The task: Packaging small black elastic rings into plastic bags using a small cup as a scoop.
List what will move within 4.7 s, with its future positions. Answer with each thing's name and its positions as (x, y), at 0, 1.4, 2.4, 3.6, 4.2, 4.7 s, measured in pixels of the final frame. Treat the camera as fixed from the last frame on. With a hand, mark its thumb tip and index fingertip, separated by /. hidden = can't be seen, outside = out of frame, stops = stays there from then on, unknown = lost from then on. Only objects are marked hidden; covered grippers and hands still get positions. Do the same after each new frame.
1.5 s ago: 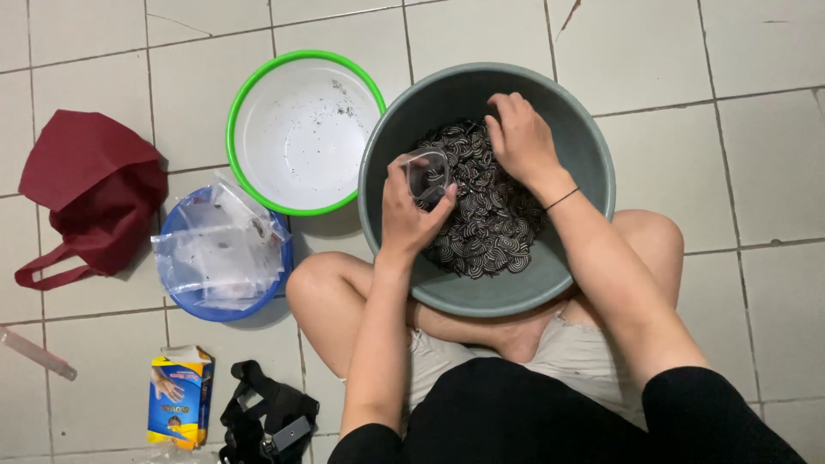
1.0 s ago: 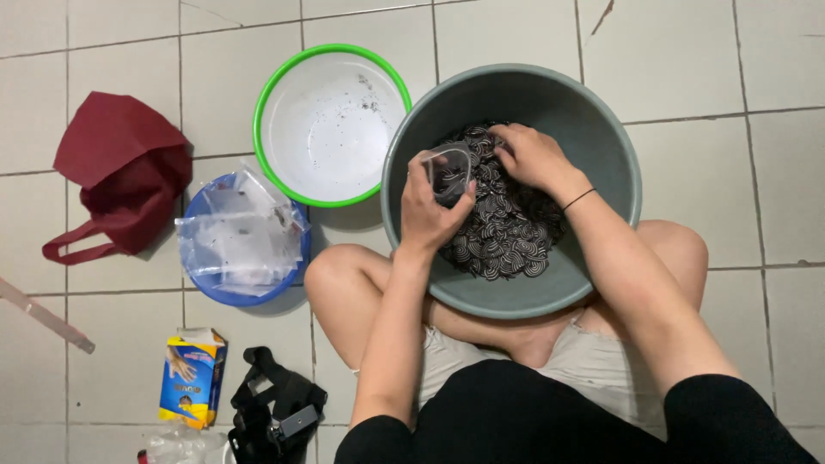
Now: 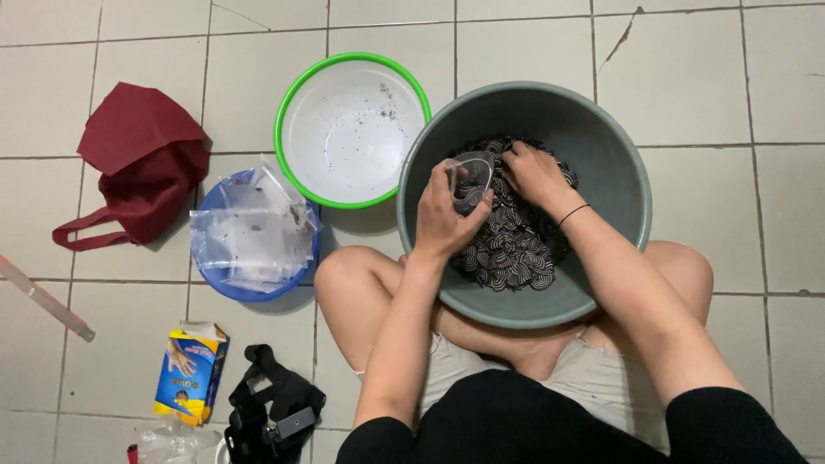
black-and-white striped piece: hidden (512, 148) (500, 169) hidden hidden hidden
right hand: (509, 175)/(511, 164) (521, 149)/(522, 146) (512, 167)/(512, 165) (517, 173)/(519, 158) (516, 188)/(520, 171) (514, 183)/(514, 163)

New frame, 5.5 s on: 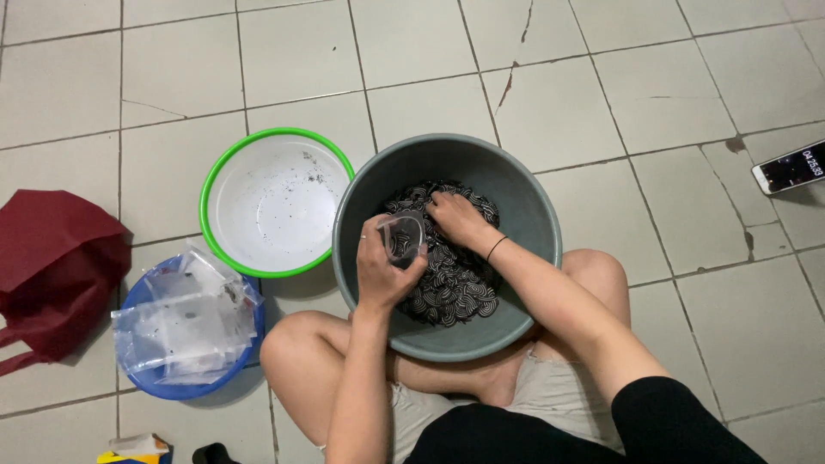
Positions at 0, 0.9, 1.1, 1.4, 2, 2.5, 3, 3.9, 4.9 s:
black-and-white striped piece: hidden hidden hidden hidden hidden (427, 199) (411, 208) hidden hidden
right hand: (441, 228)/(434, 209) (443, 214)/(441, 209) (446, 217)/(449, 205) (448, 216)/(453, 208) (446, 214)/(452, 212) (431, 204)/(430, 203) (419, 215)/(415, 205) (447, 224)/(443, 209) (449, 219)/(454, 220)

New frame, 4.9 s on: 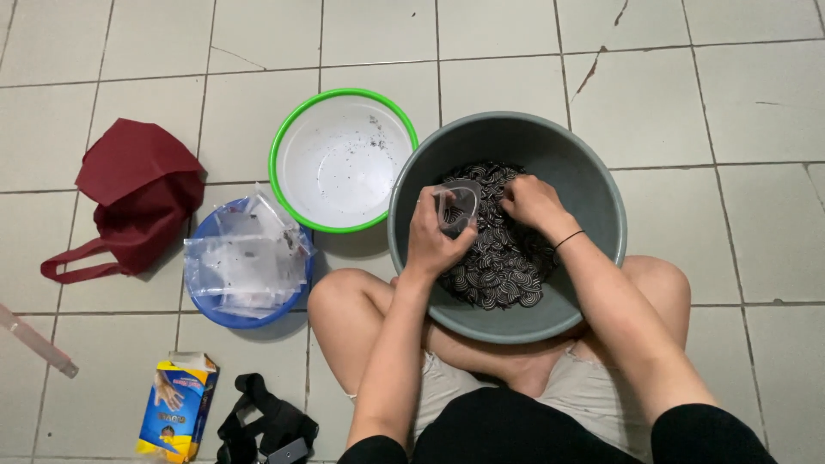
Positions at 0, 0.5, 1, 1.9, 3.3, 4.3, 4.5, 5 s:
clear plastic zip bag: (456, 206) (460, 204) (467, 206) (468, 208) (461, 212) (472, 171) (469, 172) (476, 178)
black-and-white striped piece: hidden (502, 170) (485, 191) hidden hidden hidden hidden hidden
left hand: (474, 224)/(450, 201) (475, 223)/(450, 199) (481, 229)/(457, 197) (482, 228)/(455, 197) (482, 221)/(448, 196) (461, 211)/(415, 174) (457, 211)/(415, 172) (419, 186)/(426, 184)
right hand: (506, 202)/(511, 204) (510, 173)/(510, 174) (489, 196)/(490, 197) (506, 216)/(511, 202) (475, 184)/(482, 159) (516, 155)/(497, 156) stops

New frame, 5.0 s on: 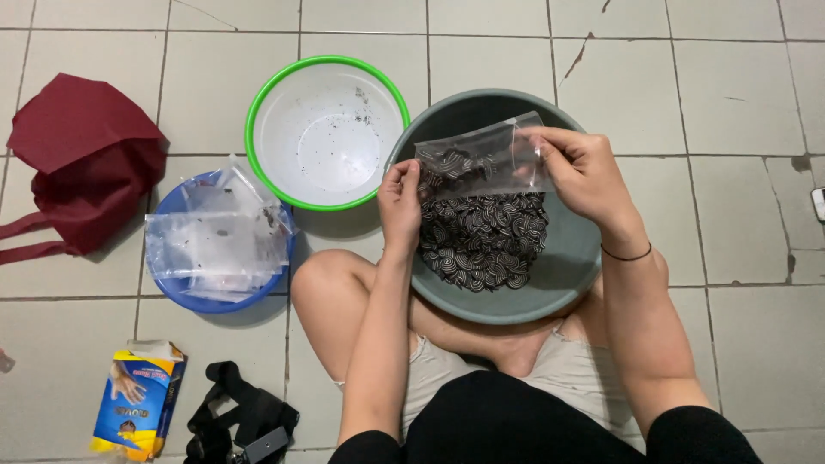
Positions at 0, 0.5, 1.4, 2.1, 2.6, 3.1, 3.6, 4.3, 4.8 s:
clear plastic zip bag: (480, 159) (482, 161) (487, 158) (495, 172) (437, 170) (426, 165) (445, 170) (455, 177) (456, 176)
left hand: (412, 164)/(419, 162) (413, 162)/(420, 164) (427, 168)/(428, 164) (484, 199)/(435, 143) (475, 178)/(440, 143) (456, 182)/(421, 147) (462, 195)/(434, 156) stops
right hand: (530, 141)/(506, 136) (541, 146)/(516, 141) (547, 139)/(528, 142) (547, 152)/(522, 153) (544, 124)/(532, 123) (500, 179)/(498, 167) (493, 186)/(493, 172) (500, 174)/(503, 177) (507, 145)/(507, 144)

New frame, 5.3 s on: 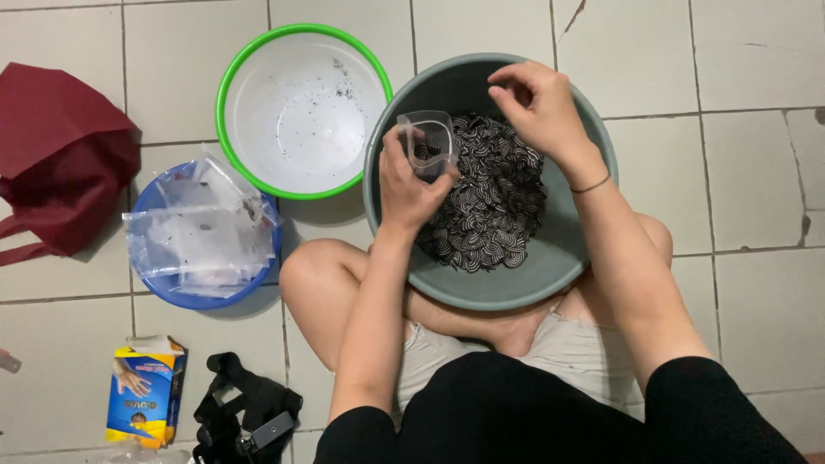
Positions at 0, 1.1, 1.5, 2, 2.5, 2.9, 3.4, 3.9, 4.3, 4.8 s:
black-and-white striped piece: hidden hidden hidden hidden hidden hidden (473, 124) (451, 122) (441, 126) (438, 130)
right hand: (499, 94)/(493, 84) (491, 130)/(493, 130) (480, 113)/(477, 112) (482, 104)/(480, 92) (484, 157)/(485, 136) (482, 158)/(487, 145) (486, 132)/(485, 126) (462, 126)/(457, 122) (453, 130)/(449, 129) (452, 133)/(446, 131)

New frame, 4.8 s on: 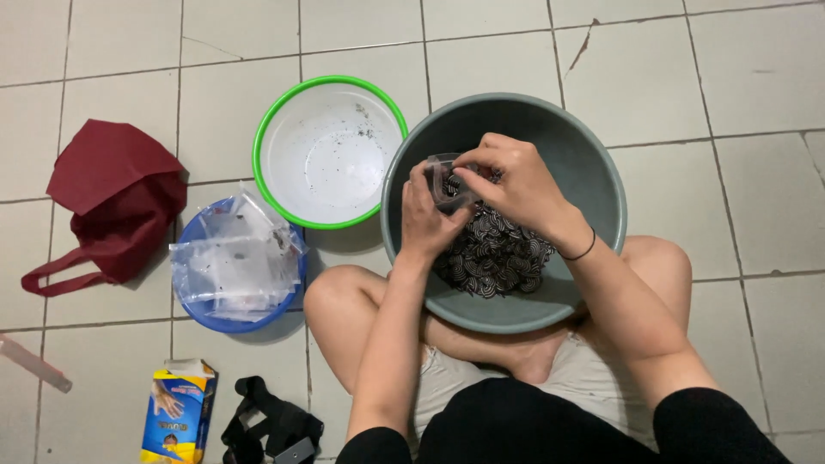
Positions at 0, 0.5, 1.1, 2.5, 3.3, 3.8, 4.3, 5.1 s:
clear plastic zip bag: (447, 182) (449, 183) (452, 161) (515, 160) (448, 162) (473, 170) stops
left hand: (473, 202)/(437, 168) (468, 201)/(433, 167) (468, 182)/(439, 149) (543, 201)/(515, 148) (474, 185)/(444, 155) (488, 194)/(463, 161) (495, 193)/(468, 162) (493, 189)/(467, 155)
right hand: (464, 171)/(458, 169) (496, 158)/(493, 144) (492, 200)/(498, 186) (461, 197)/(466, 188) (471, 189)/(478, 179) (484, 182)/(488, 176) (480, 178)/(485, 170) (488, 167)/(494, 159)

